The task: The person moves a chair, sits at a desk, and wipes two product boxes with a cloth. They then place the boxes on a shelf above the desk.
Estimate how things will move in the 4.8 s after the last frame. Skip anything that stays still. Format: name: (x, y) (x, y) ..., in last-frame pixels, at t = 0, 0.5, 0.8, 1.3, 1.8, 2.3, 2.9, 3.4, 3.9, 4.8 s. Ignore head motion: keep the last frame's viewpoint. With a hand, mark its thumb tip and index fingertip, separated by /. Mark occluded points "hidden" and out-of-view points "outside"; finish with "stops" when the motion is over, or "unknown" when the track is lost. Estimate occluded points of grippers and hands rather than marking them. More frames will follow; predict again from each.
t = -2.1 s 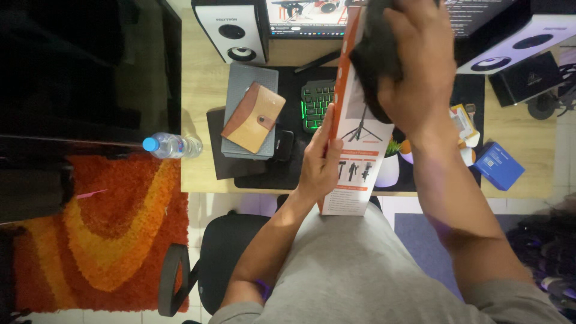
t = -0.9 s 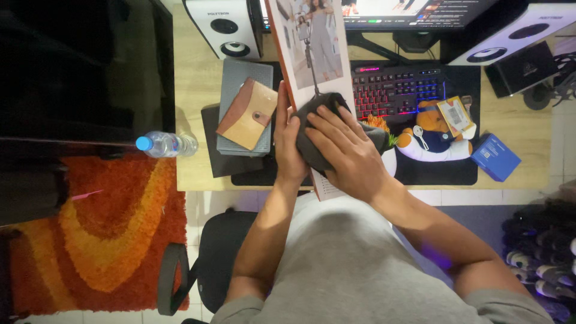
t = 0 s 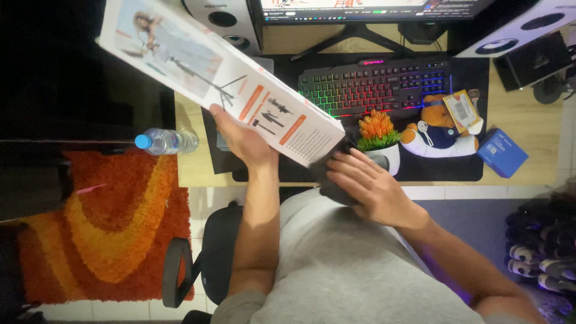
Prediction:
white and orange selfie stick box: (223, 83) (245, 93) (255, 93) (257, 88) (334, 104) (355, 122) (340, 109) (344, 83) (313, 84) (216, 100)
dark grey cloth: (337, 173) (344, 178) (353, 175) (419, 119) (417, 94) (414, 103) (384, 80) (344, 98) (323, 144) (340, 151)
left hand: (214, 110)/(228, 78) (221, 109)/(245, 77) (229, 109)/(251, 82) (275, 126)/(261, 106) (325, 148)/(296, 112) (337, 156)/(314, 115) (335, 144)/(304, 107) (316, 135)/(292, 102) (285, 139)/(271, 103) (226, 139)/(203, 122)
right hand: (356, 198)/(332, 170) (347, 184)/(354, 165) (351, 170)/(363, 156) (428, 121)/(443, 95) (430, 110)/(436, 59) (425, 136)/(412, 78) (357, 99)/(379, 76) (335, 129)/(335, 106) (319, 165)/(312, 147) (349, 165)/(341, 142)

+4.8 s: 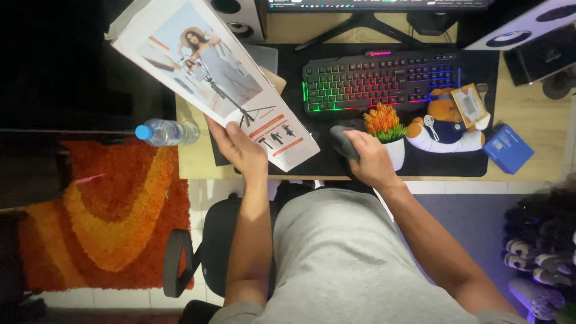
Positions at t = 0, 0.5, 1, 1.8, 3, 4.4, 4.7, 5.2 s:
white and orange selfie stick box: (220, 83) (227, 93) (277, 85) (353, 79) (279, 78) outside outside outside
dark grey cloth: (344, 141) (332, 132) (348, 127) stops
left hand: (230, 123)/(207, 105) (229, 129)/(215, 108) (262, 121)/(270, 102) (306, 107)/(328, 105) (246, 106)/(276, 97) (145, 64)/(110, 33) (148, 68)/(124, 51) (166, 22)/(156, 15)
right hand: (353, 155)/(345, 132) (326, 149)/(330, 124) (337, 98)/(329, 81) (404, 24)/outside (300, 10)/outside outside outside outside

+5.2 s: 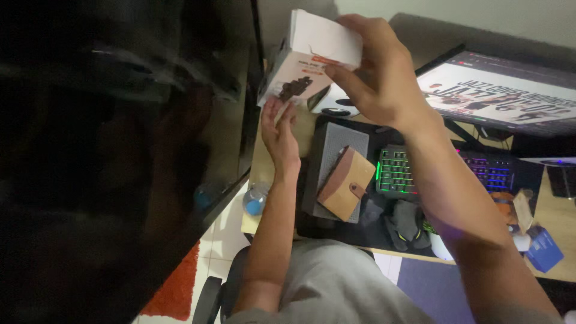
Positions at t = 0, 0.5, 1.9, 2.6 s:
white and orange selfie stick box: (304, 63) (302, 38) (295, 25) (294, 22)
left hand: (286, 110)/(273, 96) (284, 86)/(273, 70) (283, 62)/(275, 55) (285, 60)/(276, 52)
right hand: (332, 70)/(345, 26) (321, 38)/outside (310, 20)/outside (309, 15)/outside

